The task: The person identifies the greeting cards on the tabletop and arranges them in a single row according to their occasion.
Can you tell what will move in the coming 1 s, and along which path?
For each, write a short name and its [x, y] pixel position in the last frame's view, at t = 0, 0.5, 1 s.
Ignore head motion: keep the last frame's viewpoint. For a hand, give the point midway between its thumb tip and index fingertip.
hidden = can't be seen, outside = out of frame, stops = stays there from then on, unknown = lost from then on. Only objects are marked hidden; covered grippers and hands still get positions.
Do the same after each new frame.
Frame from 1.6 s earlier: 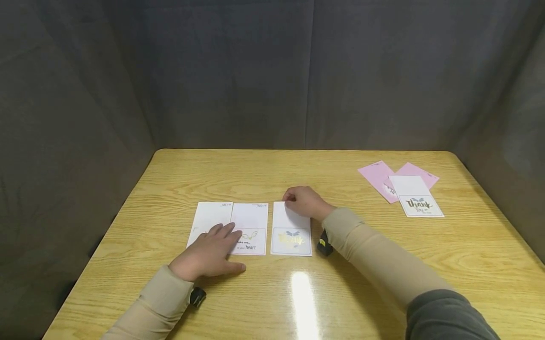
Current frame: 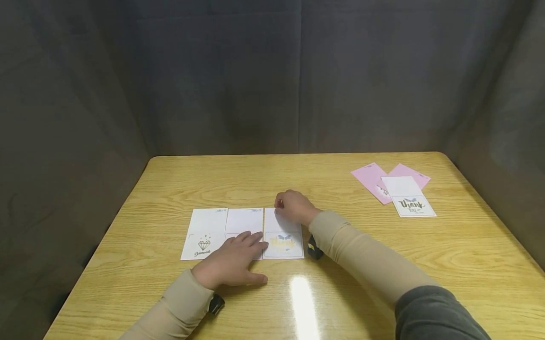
right hand: [278, 207] [299, 199] [344, 186]

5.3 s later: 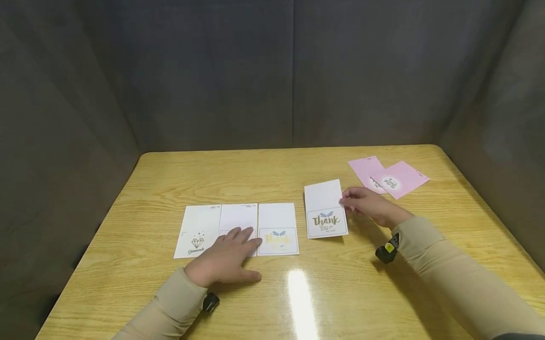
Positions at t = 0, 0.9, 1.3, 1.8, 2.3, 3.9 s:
white thank-you card: [325, 209] [321, 222] [318, 224] stops
left hand: [263, 253] [263, 252] [263, 252] [263, 252] [278, 255] [282, 258]
right hand: [338, 202] [333, 214] stops

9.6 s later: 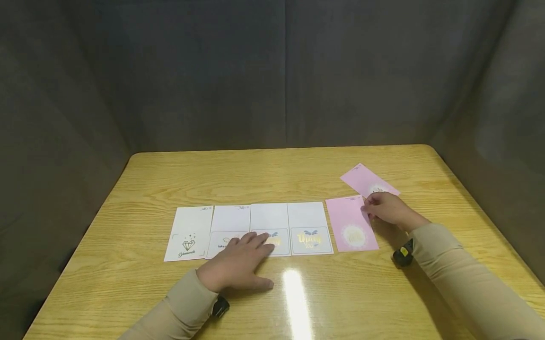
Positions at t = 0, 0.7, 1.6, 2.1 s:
right hand: [359, 207] [359, 209] [367, 186] [371, 179]

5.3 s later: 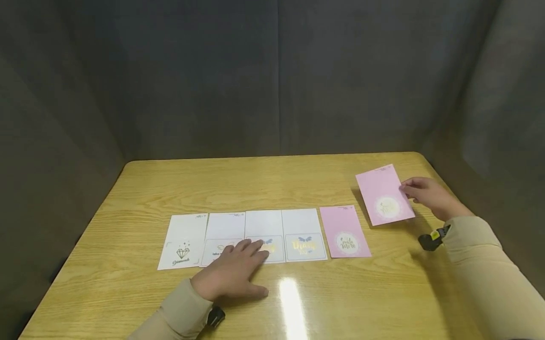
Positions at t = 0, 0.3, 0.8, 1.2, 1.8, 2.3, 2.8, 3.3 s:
pink card with white circle: [385, 195] [389, 204] [392, 218] [388, 222] [385, 224] stops
right hand: [394, 187] [397, 196] [400, 211] [397, 217] [393, 219] stops

